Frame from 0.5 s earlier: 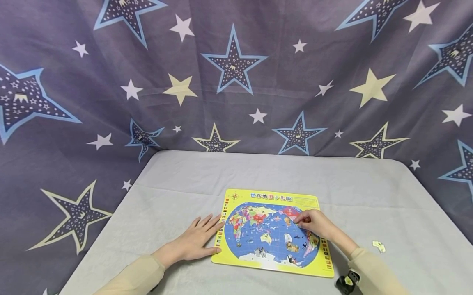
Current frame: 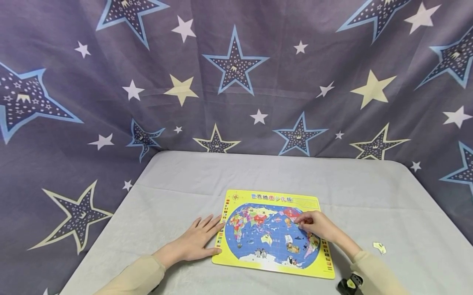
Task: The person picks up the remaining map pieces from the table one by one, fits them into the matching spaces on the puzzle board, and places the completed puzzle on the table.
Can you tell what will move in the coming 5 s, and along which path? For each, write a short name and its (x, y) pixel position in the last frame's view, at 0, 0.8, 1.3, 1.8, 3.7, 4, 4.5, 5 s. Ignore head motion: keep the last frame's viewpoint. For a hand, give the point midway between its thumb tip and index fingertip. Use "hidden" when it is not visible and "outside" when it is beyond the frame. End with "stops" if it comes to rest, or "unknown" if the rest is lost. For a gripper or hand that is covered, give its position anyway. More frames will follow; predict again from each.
right hand: (291, 223) (301, 225) (314, 229) (326, 232) (364, 234) (368, 237) (371, 242) (373, 245)

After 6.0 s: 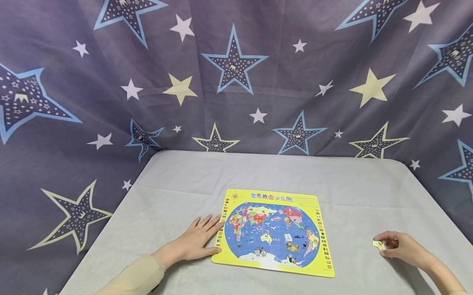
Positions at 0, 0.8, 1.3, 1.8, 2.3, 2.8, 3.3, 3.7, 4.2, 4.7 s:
pale yellow Australia map piece: (379, 245) (379, 245) (378, 245) (372, 243) (357, 240) (345, 235) (331, 231) (319, 227) (303, 224) (290, 224)
right hand: (371, 246) (371, 246) (369, 246) (362, 242) (347, 240) (335, 236) (321, 231) (310, 227) (295, 223) (283, 222)

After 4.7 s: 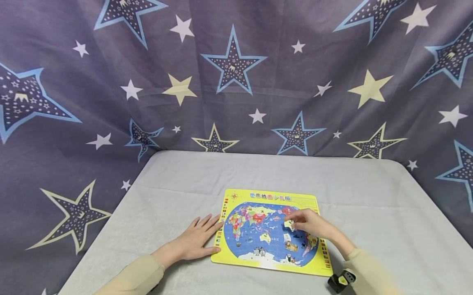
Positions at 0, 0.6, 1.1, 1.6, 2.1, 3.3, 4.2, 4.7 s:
pale yellow Australia map piece: (289, 224) (279, 225) (273, 229) (268, 231) (266, 234) (265, 237) stops
right hand: (282, 222) (272, 224) (266, 227) (262, 230) (260, 233) stops

